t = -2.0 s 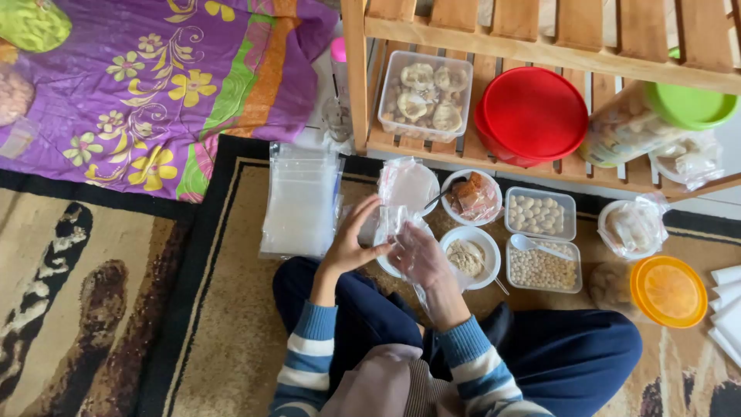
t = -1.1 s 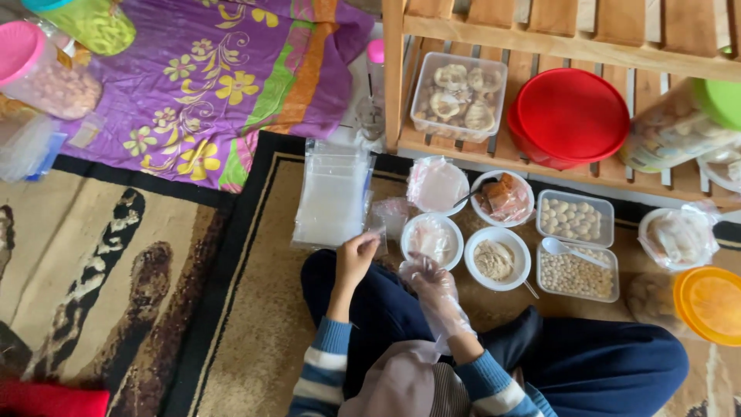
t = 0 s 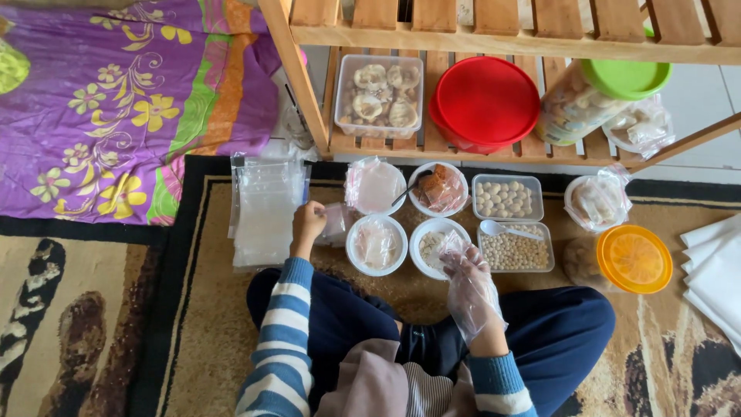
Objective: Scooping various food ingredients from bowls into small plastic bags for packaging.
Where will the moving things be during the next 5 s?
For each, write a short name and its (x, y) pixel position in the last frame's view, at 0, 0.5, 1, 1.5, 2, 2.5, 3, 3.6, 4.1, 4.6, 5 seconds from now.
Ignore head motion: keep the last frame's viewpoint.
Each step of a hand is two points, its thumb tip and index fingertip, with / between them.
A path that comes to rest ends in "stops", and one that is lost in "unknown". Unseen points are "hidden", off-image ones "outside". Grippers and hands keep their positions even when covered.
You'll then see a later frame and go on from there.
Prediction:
small clear plastic bag: (448, 247) (418, 269) (428, 274) (448, 264) (455, 265) (434, 280) (438, 283) (441, 290) (440, 293) (433, 295) (442, 291)
white plastic spoon: (501, 229) (501, 229) (501, 229) (501, 229) (501, 229) (496, 228) (488, 255) (471, 272) (463, 271) (455, 278) (457, 273)
left hand: (324, 215)/(323, 209) (433, 294)/(438, 243) (437, 301)/(437, 250) (445, 283)/(441, 245) (451, 294)/(453, 261) (445, 287)/(437, 261) (448, 290)/(443, 265) (450, 298)/(446, 272) (449, 301)/(445, 275) (444, 304)/(439, 278) (450, 300)/(451, 275)
right hand: (448, 249)/(461, 244) (433, 258)/(420, 257) (443, 266)/(427, 263) (460, 263)/(462, 257) (452, 279)/(460, 253) (516, 238)/(510, 218) (492, 272)/(490, 248) (483, 266)/(476, 263) (470, 273)/(472, 250) (472, 265)/(474, 248) (472, 255)/(472, 249)

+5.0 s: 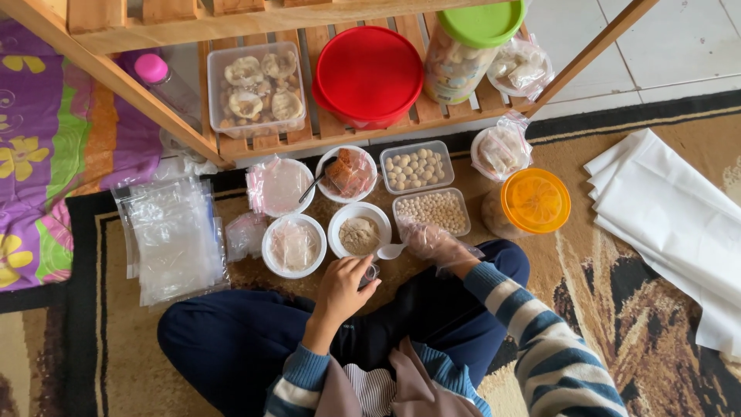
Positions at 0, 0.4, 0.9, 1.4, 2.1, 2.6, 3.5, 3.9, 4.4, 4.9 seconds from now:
small clear plastic bag: (368, 275) (369, 274) (370, 273) (414, 269) hidden hidden hidden hidden (409, 258) (384, 247)
white plastic spoon: (396, 249) (397, 245) (391, 238) (415, 219) (396, 248) (398, 237) (413, 219) (455, 193) (461, 161) (430, 220)
clear rectangular container lid: (431, 214) (431, 214) (431, 214) (431, 214) (431, 214) (431, 214) (436, 205) (457, 174) (418, 163) (419, 162)
left hand: (378, 281)/(374, 256) (398, 280)/(396, 257) (375, 282)/(368, 260) (420, 274)/(413, 248) (410, 281)/(403, 274) (406, 253)/(405, 248) (407, 266)/(406, 242) (405, 265)/(406, 241) (421, 268)/(401, 250) (399, 253)/(390, 227)
right hand: (407, 228)/(406, 222) (411, 227)/(411, 224) (408, 244)/(393, 232) (417, 235)/(419, 213) (405, 238)/(394, 224) (405, 232)/(397, 209) (431, 214)/(412, 193) (473, 200)/(469, 171) (451, 172)/(448, 167) (435, 233)/(434, 212)

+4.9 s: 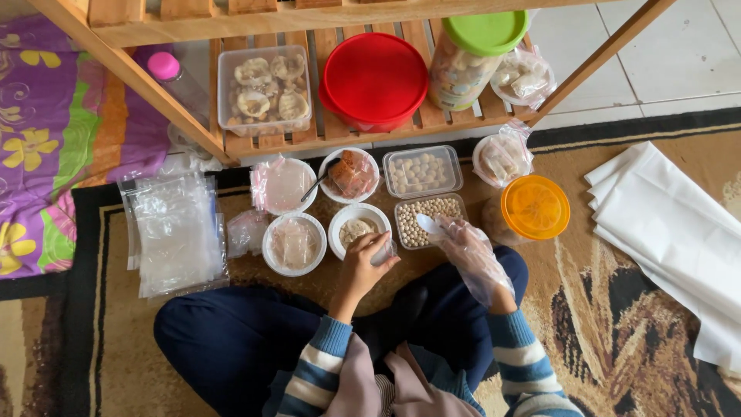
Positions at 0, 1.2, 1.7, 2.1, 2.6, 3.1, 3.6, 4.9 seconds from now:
small clear plastic bag: (383, 251) (388, 264) (396, 251) (400, 236) (401, 230) (408, 223) stops
white plastic spoon: (430, 226) (407, 253) (454, 205) (443, 211) (440, 212) (440, 210) (431, 210) (427, 213)
left hand: (398, 259)/(390, 232) (407, 276)/(401, 249) (412, 258)/(407, 233) (414, 246)/(407, 217) (412, 239)/(408, 213) (417, 232)/(409, 205) (419, 231)/(410, 206) (409, 233)/(404, 210)
right hand: (434, 239)/(434, 219) (414, 236)/(411, 230) (481, 192)/(477, 188) (465, 194)/(462, 193) (467, 195)/(464, 195) (468, 191)/(468, 194) (458, 199)/(461, 196) (457, 200)/(454, 200)

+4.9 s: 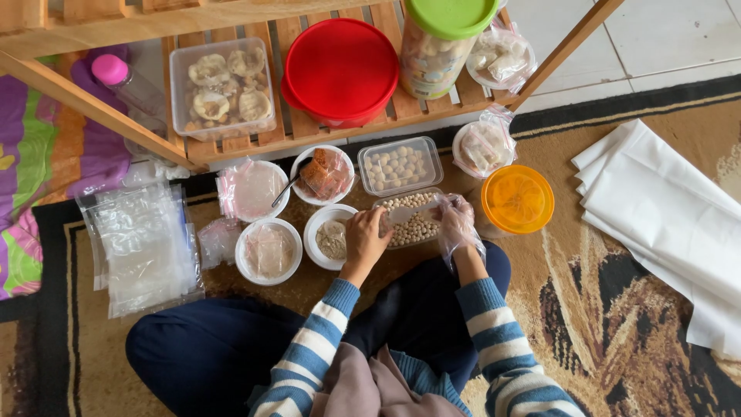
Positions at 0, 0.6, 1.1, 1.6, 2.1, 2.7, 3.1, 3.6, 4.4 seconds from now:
right hand: (439, 197)/(437, 197) (445, 193)/(442, 195) (446, 194)/(442, 197) (444, 194)/(443, 196) (419, 203)/(420, 202) (447, 192)/(445, 195) (442, 194)/(440, 197) (436, 191)/(436, 193) (424, 199)/(425, 196)

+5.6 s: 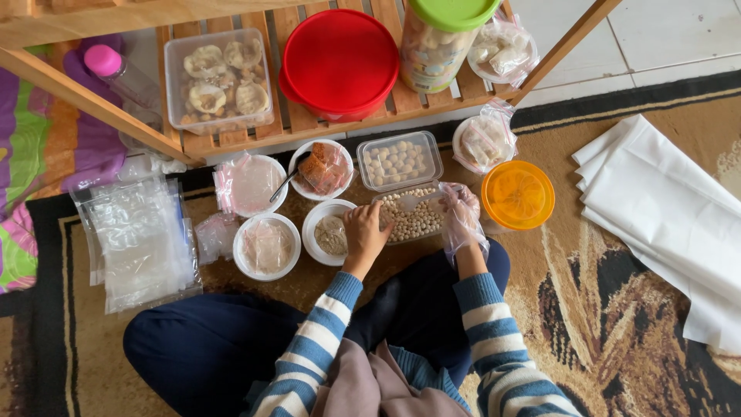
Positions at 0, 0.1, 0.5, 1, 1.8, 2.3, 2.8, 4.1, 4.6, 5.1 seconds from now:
white plastic spoon: (417, 202) (414, 204) (400, 210) (416, 200) (414, 205) (412, 198) (417, 204) (415, 207) (413, 205) (403, 209)
right hand: (445, 184)/(445, 185) (443, 186)/(444, 187) (419, 196)/(422, 194) (436, 191)/(432, 192) (443, 185)/(444, 187) (437, 185)/(436, 185) (436, 186)/(436, 188) (433, 190)/(435, 187) (437, 185)/(438, 184) (424, 192)/(428, 185)

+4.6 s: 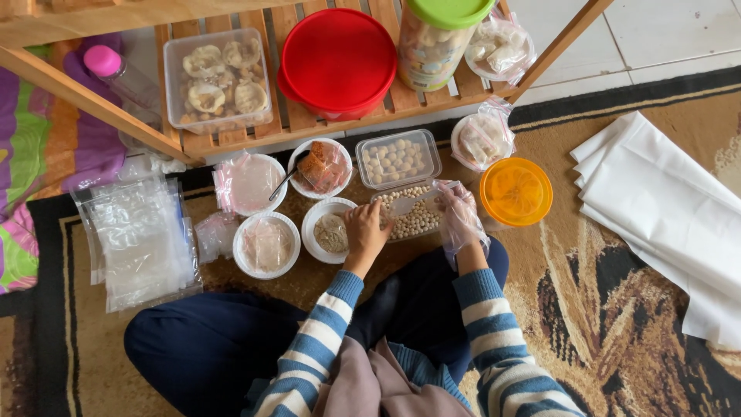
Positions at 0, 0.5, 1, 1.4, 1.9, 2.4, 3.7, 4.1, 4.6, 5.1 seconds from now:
right hand: (436, 183)/(437, 182) (423, 189)/(427, 182) (426, 189)/(426, 184) (431, 190)/(430, 188) (435, 184)/(436, 188) (413, 199)/(414, 195) (432, 187)/(433, 183) (413, 195)/(417, 188) (417, 197)/(416, 189) (421, 193)/(421, 192)

